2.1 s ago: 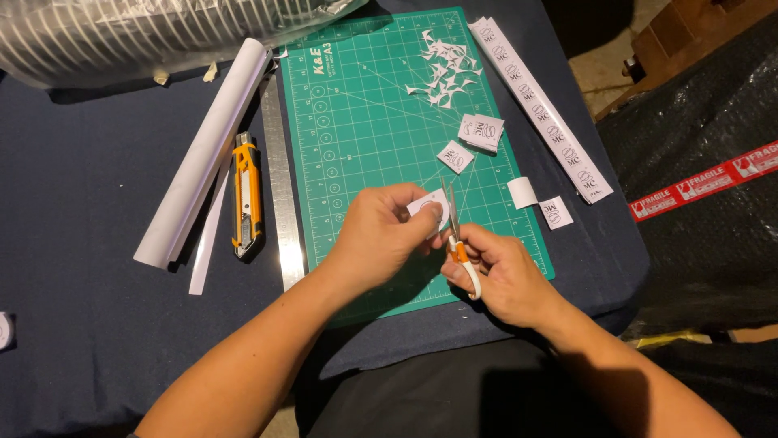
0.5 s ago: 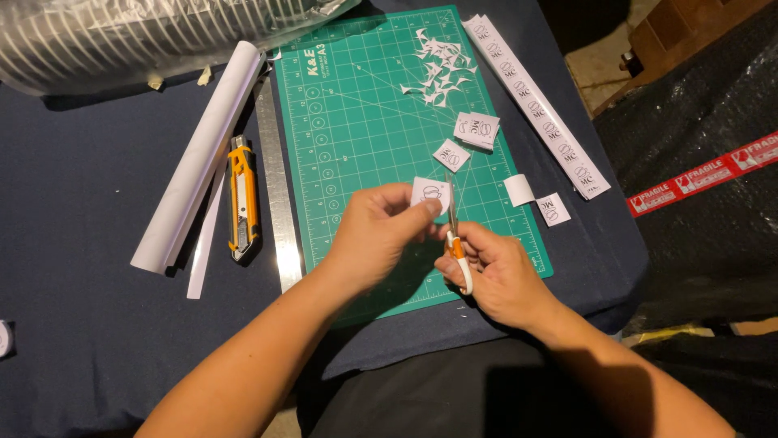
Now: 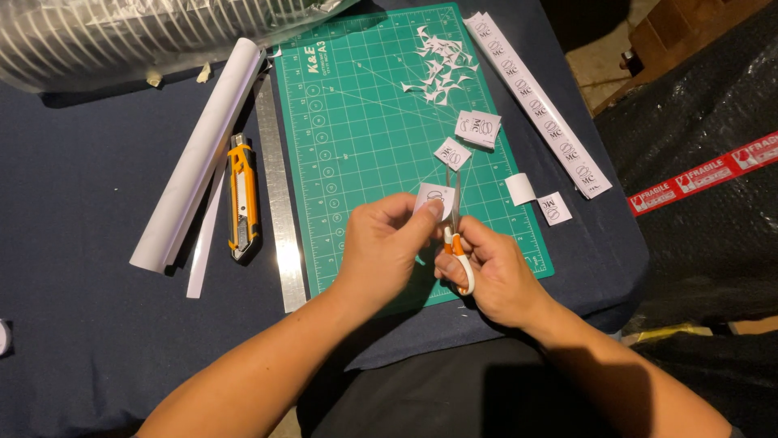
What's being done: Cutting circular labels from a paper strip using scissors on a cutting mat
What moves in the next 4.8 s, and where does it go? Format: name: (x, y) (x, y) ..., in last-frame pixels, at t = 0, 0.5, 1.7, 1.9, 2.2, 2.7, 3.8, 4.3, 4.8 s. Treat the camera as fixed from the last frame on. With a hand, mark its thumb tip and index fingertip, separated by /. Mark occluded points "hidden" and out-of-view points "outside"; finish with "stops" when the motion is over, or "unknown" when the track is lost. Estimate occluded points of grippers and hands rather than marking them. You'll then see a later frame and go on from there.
left hand: (436, 209)/(443, 223) (435, 207)/(440, 226) (433, 208)/(442, 220) (432, 207)/(440, 220) (431, 208)/(440, 218) (440, 208)/(445, 220) (445, 212)/(446, 229) (436, 211)/(431, 229) (435, 214)/(430, 232)
right hand: (439, 258)/(435, 247) (431, 256)/(437, 253) (432, 257)/(438, 254) (433, 258)/(437, 252) (434, 259)/(433, 250) (441, 260)/(438, 249) (448, 267)/(442, 247) stops

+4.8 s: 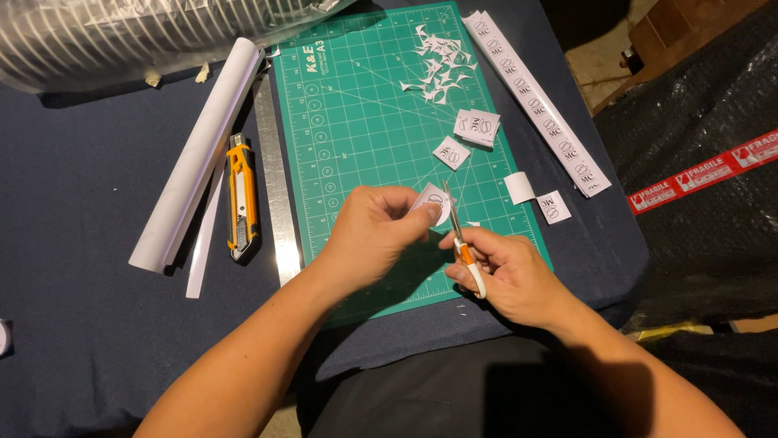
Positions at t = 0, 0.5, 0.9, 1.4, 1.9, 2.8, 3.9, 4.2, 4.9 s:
orange and white scissors: (463, 246) (466, 251) (467, 253) (470, 257) (483, 224) (455, 240) stops
white paper MC label: (432, 204) (431, 209) (430, 212) (431, 216) (435, 224) (425, 198) (428, 206) stops
left hand: (434, 213)/(428, 231) (433, 221)/(425, 239) (432, 222)/(427, 240) (430, 227)/(425, 243) (433, 237)/(435, 244) (435, 194)/(439, 210) (433, 206)/(436, 213) stops
right hand: (449, 269)/(441, 247) (458, 277)/(447, 254) (459, 279)/(448, 257) (460, 281)/(449, 262) (460, 249)/(457, 217) (436, 261)/(430, 247) stops

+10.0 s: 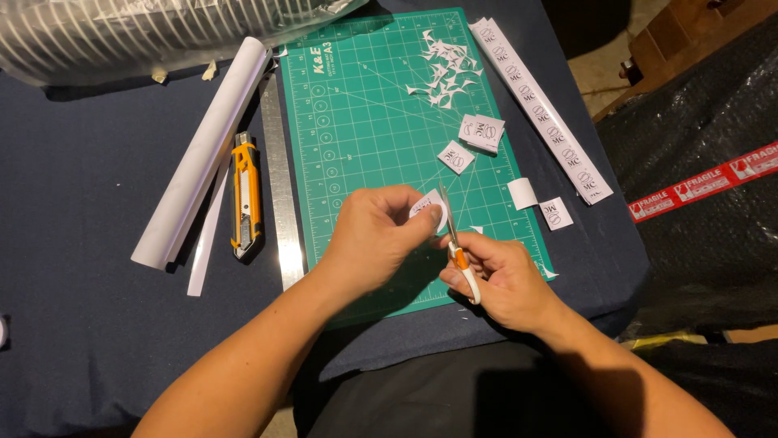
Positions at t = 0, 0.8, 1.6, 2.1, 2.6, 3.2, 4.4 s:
left hand: (441, 213)/(441, 223) (444, 215)/(443, 227) (440, 217)/(442, 228) (444, 214)/(445, 223) (433, 212)/(433, 220) (436, 223)/(434, 240) (436, 221)/(429, 242)

